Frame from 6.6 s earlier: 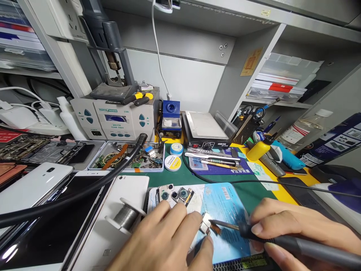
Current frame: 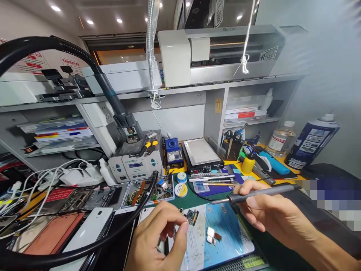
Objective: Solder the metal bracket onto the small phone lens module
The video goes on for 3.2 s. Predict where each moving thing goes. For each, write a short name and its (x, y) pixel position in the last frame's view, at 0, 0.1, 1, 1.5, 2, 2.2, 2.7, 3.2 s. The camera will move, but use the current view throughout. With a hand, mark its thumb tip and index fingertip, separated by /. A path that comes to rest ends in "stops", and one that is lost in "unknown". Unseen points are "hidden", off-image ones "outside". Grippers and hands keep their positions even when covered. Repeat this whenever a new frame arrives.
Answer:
grey soldering iron: (257, 194) (259, 194) (252, 191) (248, 188) (247, 186) (248, 187) (247, 190) (241, 192)
solder wire spool: hidden hidden hidden hidden (155, 227) (156, 227) (168, 224) hidden
left hand: (181, 223)/(186, 232) (182, 222)/(187, 231) (182, 224)/(188, 229) (166, 203)/(168, 209) (161, 211)/(160, 221) (163, 215)/(163, 218) (175, 223)/(177, 219) (173, 221)/(172, 222)
right hand: (245, 198)/(244, 193) (247, 202)/(244, 194) (242, 192)/(239, 192) (234, 182)/(231, 186) (230, 182)/(234, 189) (230, 183)/(235, 191) (229, 188)/(232, 198) (223, 190)/(227, 203)

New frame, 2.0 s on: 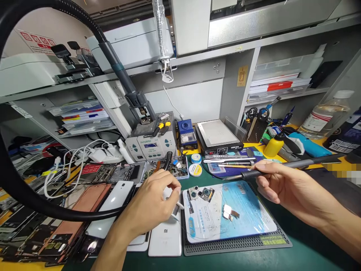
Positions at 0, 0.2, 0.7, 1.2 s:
grey soldering iron: (276, 168) (278, 169) (276, 172) (268, 174)
solder wire spool: (172, 200) (173, 200) (184, 199) hidden
left hand: (177, 187)/(177, 195) (179, 191)/(179, 193) (191, 199)/(192, 195) (188, 197)/(187, 198)
right hand: (253, 163)/(259, 171) (254, 164)/(259, 173) (252, 169)/(255, 179) (245, 171)/(248, 184)

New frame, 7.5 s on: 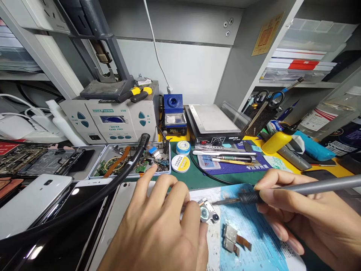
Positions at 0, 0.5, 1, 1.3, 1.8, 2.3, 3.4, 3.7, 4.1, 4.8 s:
left hand: (205, 222)/(197, 215) (201, 214)/(195, 214) (197, 223)/(198, 212) (194, 221)/(198, 212) (198, 215)/(190, 217) (196, 215)/(190, 218) (205, 215)/(196, 213) stops
right hand: (258, 191)/(262, 202) (255, 192)/(258, 194) (257, 191)/(262, 203) (259, 191)/(265, 202) (257, 193)/(262, 203) (261, 191)/(261, 196) (257, 194)/(261, 201) (259, 196)/(265, 206) (259, 194)/(265, 204) (257, 193)/(262, 202)

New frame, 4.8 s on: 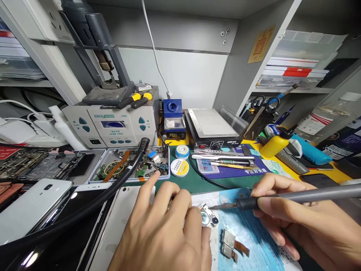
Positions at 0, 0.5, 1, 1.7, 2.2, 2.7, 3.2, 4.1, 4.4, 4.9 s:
grey soldering iron: (287, 199) (288, 195) (288, 183) (279, 175) (278, 174) (277, 174) (278, 174) (283, 185) (282, 187) (282, 189)
right hand: (254, 198)/(259, 207) (257, 187)/(252, 189) (252, 193)/(264, 204) (244, 183)/(255, 208) (239, 191)/(254, 208) (238, 190)/(255, 209) (242, 187)/(257, 207) (253, 184)/(251, 190) (251, 193)/(250, 197) (247, 202)/(252, 204)

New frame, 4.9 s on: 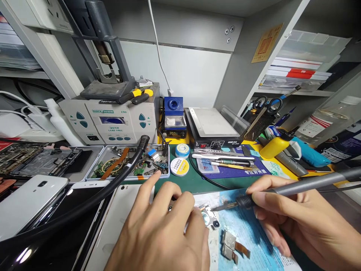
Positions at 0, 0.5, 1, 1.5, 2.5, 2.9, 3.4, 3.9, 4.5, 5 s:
grey soldering iron: (285, 190) (286, 190) (287, 190) (285, 192) (290, 191) (290, 193) (288, 192) (288, 193) (292, 190) (284, 179)
right hand: (249, 204)/(253, 205) (250, 197)/(255, 205) (248, 198)/(256, 206) (250, 202)/(258, 208) (254, 196)/(263, 206) (254, 193)/(254, 198) (254, 198)/(259, 206) (252, 205)/(260, 209) (255, 200)/(263, 207) (248, 174)/(261, 210)

